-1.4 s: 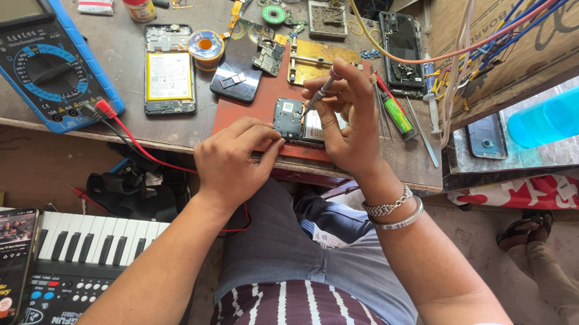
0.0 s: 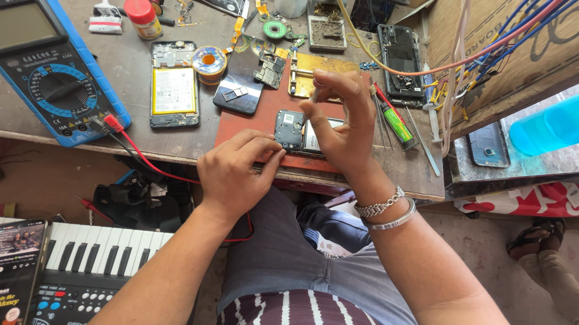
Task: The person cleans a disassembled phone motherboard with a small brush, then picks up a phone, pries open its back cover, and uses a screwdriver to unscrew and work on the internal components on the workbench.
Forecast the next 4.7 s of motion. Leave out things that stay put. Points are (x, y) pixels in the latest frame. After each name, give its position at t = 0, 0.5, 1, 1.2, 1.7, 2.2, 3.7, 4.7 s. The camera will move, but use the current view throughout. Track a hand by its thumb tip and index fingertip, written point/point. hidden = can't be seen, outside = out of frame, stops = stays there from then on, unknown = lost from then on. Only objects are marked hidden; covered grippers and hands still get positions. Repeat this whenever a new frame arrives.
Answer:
small precision screwdriver: (311, 101) (309, 105) (307, 104) (309, 103) (312, 97) (309, 95) (286, 103) (286, 100)
right hand: (302, 104)/(319, 74) (308, 104)/(319, 73) (305, 94)/(310, 77) (315, 97)/(317, 74) (309, 103)/(319, 69) (303, 111)/(315, 61) (278, 117)/(290, 74) (284, 120)/(291, 71)

